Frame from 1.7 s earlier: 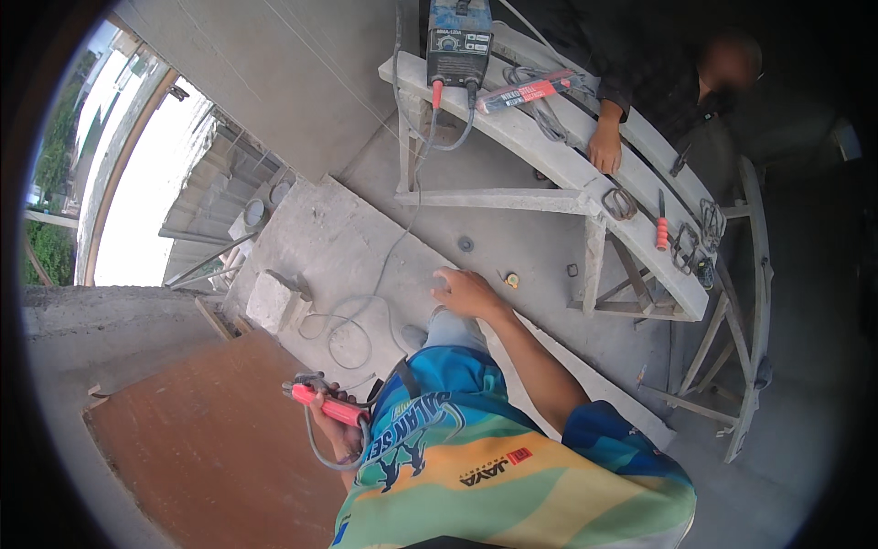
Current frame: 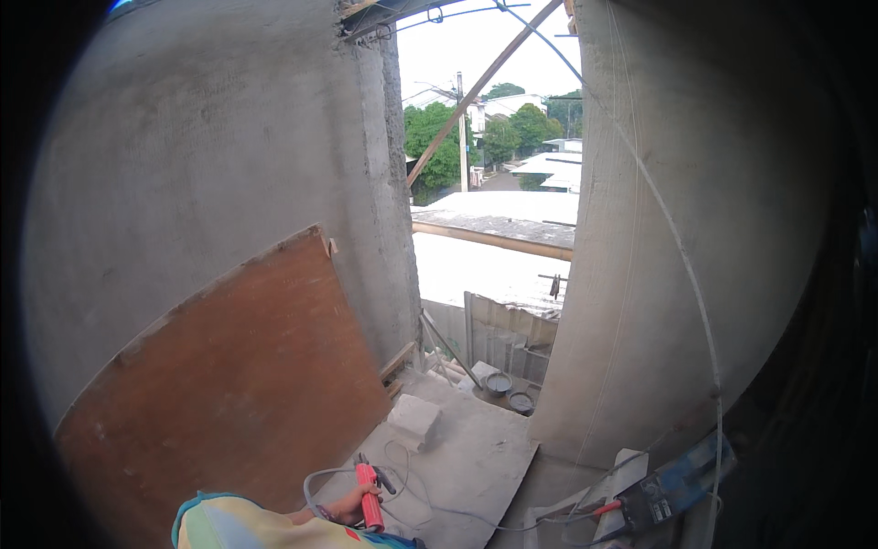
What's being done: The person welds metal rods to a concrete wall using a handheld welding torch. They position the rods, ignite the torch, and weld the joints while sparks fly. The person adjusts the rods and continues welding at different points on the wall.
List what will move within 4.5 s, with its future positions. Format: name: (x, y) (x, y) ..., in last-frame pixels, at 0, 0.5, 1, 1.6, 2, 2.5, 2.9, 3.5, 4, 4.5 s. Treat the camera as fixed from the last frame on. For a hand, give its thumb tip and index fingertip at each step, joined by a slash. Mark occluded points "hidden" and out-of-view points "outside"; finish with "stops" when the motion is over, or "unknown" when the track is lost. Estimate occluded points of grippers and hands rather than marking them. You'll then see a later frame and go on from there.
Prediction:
red electrode holder with cable: (369, 494) (357, 496) (366, 495) (341, 476) (301, 453) (293, 430) (310, 399) (325, 386) (320, 392) (318, 393)
short bent steel rod: hidden hidden (377, 499) (338, 465) (293, 442) (290, 419) (313, 395) (329, 379) (325, 394) (324, 389)
thin welding electrode: hidden hidden hidden (389, 511) (312, 460) (388, 450) (384, 420) (410, 373) (381, 316) (317, 290)
left hand: (379, 492)/(376, 490) (368, 493)/(366, 489) (378, 495)/(383, 491) (344, 490)/(360, 481) (307, 463)/(317, 457) (302, 440)/(304, 432) (321, 410)/(321, 400) (334, 396)/(336, 384) (326, 402)/(332, 388) (321, 405)/(325, 395)

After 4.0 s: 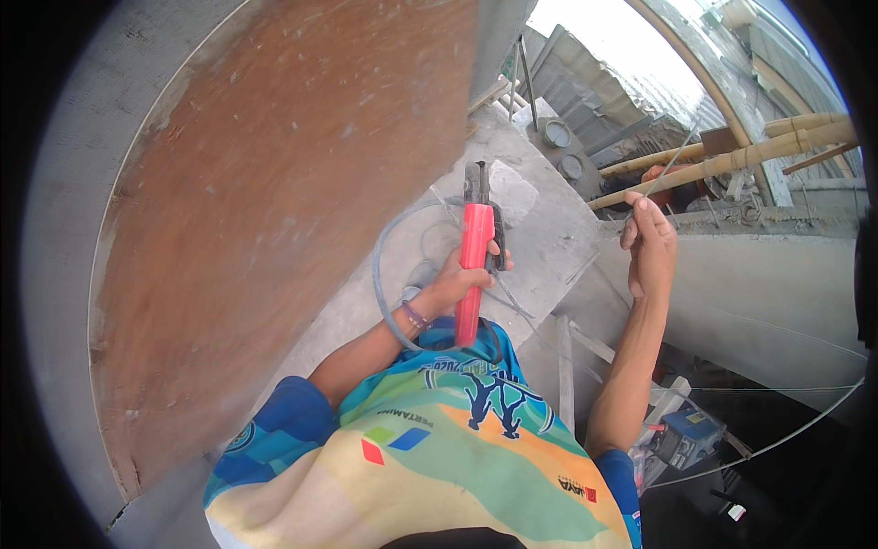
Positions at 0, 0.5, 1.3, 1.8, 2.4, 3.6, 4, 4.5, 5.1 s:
red electrode holder with cable: (473, 254) (468, 253) (493, 269) (495, 272) (500, 257) (710, 447) (710, 471) (739, 262) (820, 146)
short bent steel rod: (484, 261) (484, 253) (484, 240) (488, 243) (491, 232) (415, 159) (402, 16) outside outside
thin welding electrode: (648, 194) (555, 85) (427, 106) (454, 114) (478, 132) hidden hidden hidden hidden
left hand: (489, 282)/(496, 250) (480, 285)/(484, 263) (482, 290)/(495, 265) (480, 296)/(495, 272) (498, 285)/(503, 262) (423, 157)/(409, 157) (427, 24)/(420, 19) outside outside
right hand: (639, 199)/(622, 197) (538, 62)/(536, 66) (433, 120)/(448, 126) (454, 130)/(466, 133) (485, 254)/(504, 244) (735, 448)/(749, 453) (726, 469)/(742, 471) (747, 266)/(743, 251) (826, 165)/(812, 147)

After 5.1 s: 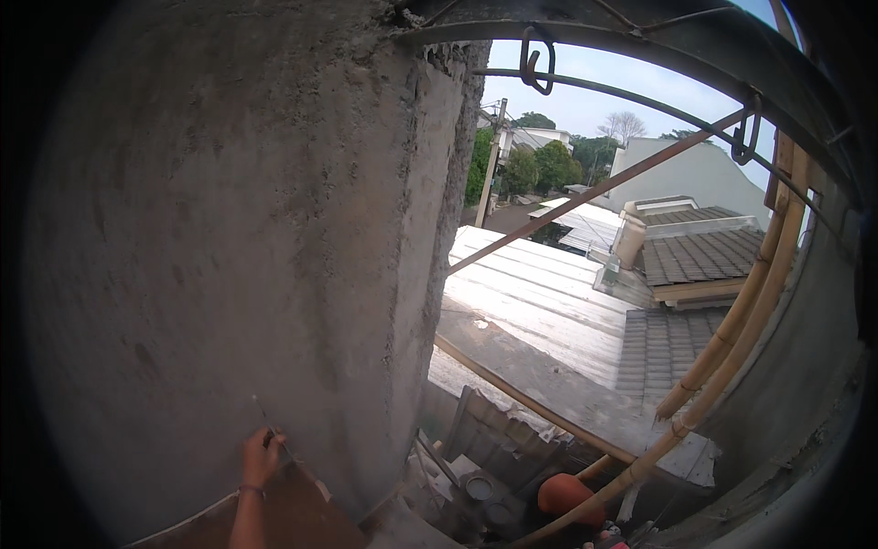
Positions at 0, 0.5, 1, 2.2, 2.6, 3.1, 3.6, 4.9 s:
red electrode holder with cable: (617, 542) outside outside (619, 524) (676, 400) (677, 312) (673, 282) (680, 359)
short bent steel rod: (283, 445) (344, 236) (647, 168) (647, 175) (629, 156) (617, 152) (609, 134) (514, 84)
left hand: (279, 437)/(277, 434) (336, 247)/(338, 233) (649, 160)/(651, 165) (645, 198)/(657, 196) (621, 160)/(631, 154) (616, 170)/(631, 162) (506, 121)/(505, 114) (422, 75)/(428, 77)
right hand: outside outside/(607, 542) outside/(614, 542) (652, 517)/(649, 473) (699, 400)/(715, 340) (698, 296)/(709, 248) (702, 257)/(700, 215) (711, 345)/(719, 290)

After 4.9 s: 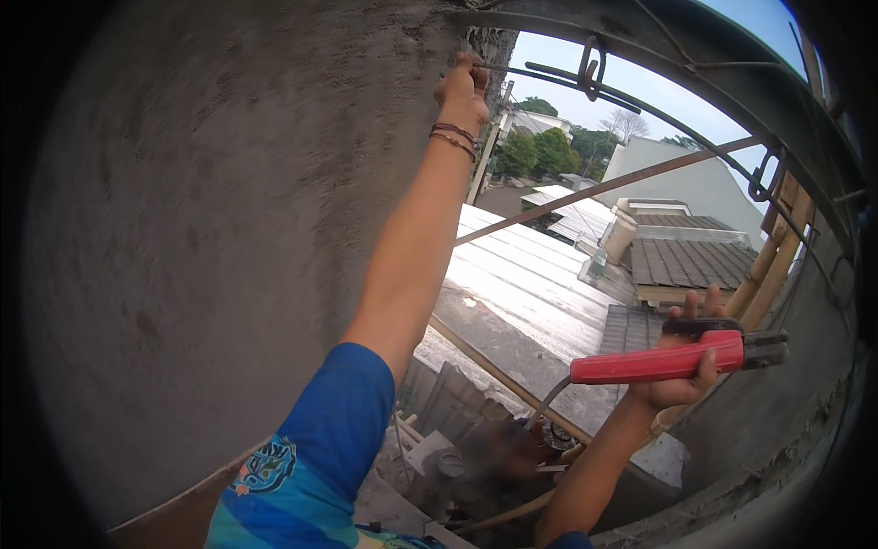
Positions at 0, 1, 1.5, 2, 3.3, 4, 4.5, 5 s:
red electrode holder with cable: (679, 361) (659, 442) (660, 455) (664, 453) (676, 451) (682, 454) (647, 434) (660, 419)
short bent steel rod: (551, 78) (540, 66) (528, 64) (554, 77) (544, 62) (531, 61) (525, 57) (521, 62)
thin welding electrode: hidden (769, 282) (758, 299) (759, 296) (748, 277) (750, 284) (690, 240) (722, 128)
left hand: (461, 53)/(467, 56) (471, 42)/(477, 49) (471, 48)/(480, 51) (482, 54)/(489, 55) (482, 45)/(508, 48) (488, 50)/(506, 48) (502, 49)/(515, 58) (510, 52)/(529, 57)
right hand: (708, 352)/(719, 305) (676, 439)/(694, 398) (675, 446)/(704, 414) (678, 446)/(705, 413) (672, 435)/(728, 415) (680, 436)/(734, 415) (627, 413)/(700, 400) (640, 379)/(759, 365)

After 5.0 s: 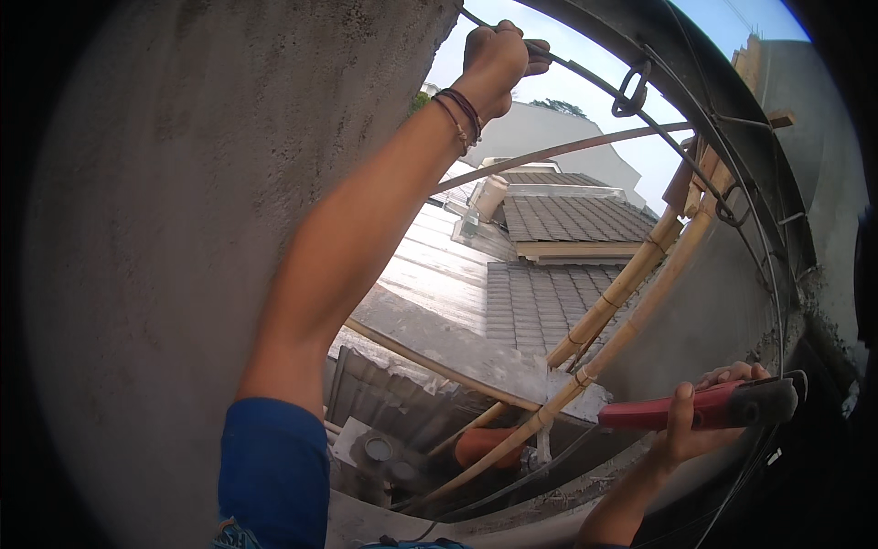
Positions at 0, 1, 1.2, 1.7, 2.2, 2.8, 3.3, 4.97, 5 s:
red electrode holder with cable: (700, 409) (575, 398) (563, 385) (536, 389) (547, 412) (577, 373) (573, 372) (558, 371) (560, 369)
thin welding electrode: (752, 199) (618, 212) (597, 207) (591, 228) (554, 265) (592, 213) (586, 207) stops
left hand: (511, 31)/(527, 41) (498, 25)/(517, 43) (501, 30)/(513, 48) (501, 25)/(498, 47) (500, 26)/(501, 41) (501, 20)/(508, 38) (505, 22)/(514, 37) (506, 21)/(515, 42) (508, 23)/(517, 44)
right hand: (682, 386)/(756, 363) (550, 367)/(618, 375) (540, 355)/(603, 363) (517, 367)/(578, 367) (525, 406)/(564, 390) (571, 369)/(597, 354) (565, 370)/(593, 355) (549, 361)/(578, 348) (550, 361)/(579, 348)

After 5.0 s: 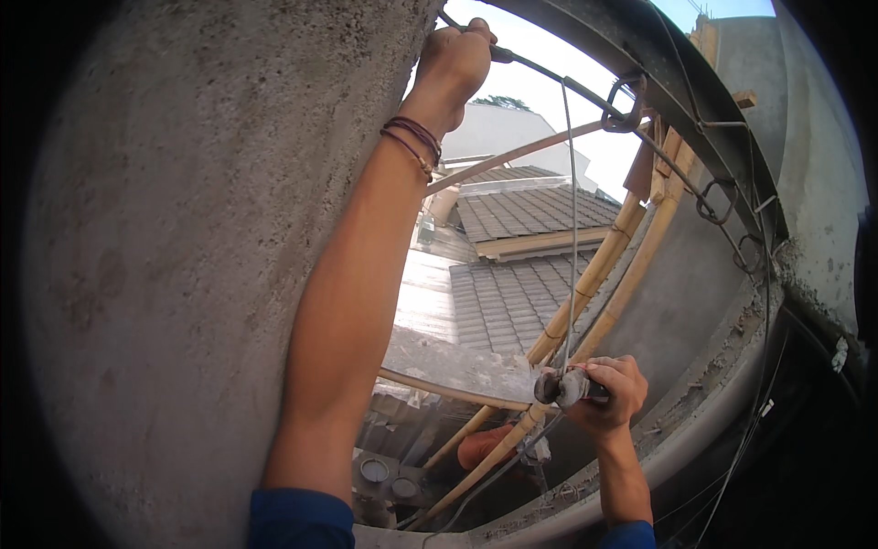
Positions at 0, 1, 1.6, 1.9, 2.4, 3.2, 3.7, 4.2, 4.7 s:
red electrode holder with cable: (572, 386) (572, 379) (573, 378) (573, 377) (576, 373) (578, 366) (514, 477) (543, 500) (492, 468)
thin welding electrode: (575, 224) (574, 220) (575, 220) (575, 218) (577, 219) (576, 218) (506, 419) (520, 458) (502, 380)
left hand: (486, 28)/(491, 50) (480, 26)/(481, 47) (485, 25)/(486, 46) (482, 24)/(489, 47) (483, 24)/(494, 47) (485, 21)/(482, 47) (382, 395)/(370, 387) (339, 367)/(333, 373) unknown
right hand: (559, 377)/(591, 364) (555, 379)/(589, 362) (557, 377)/(593, 361) (558, 374)/(591, 361) (557, 371)/(595, 357) (561, 367)/(595, 352) (500, 477)/(524, 466) (526, 508)/(537, 496) (510, 443)/(496, 439)

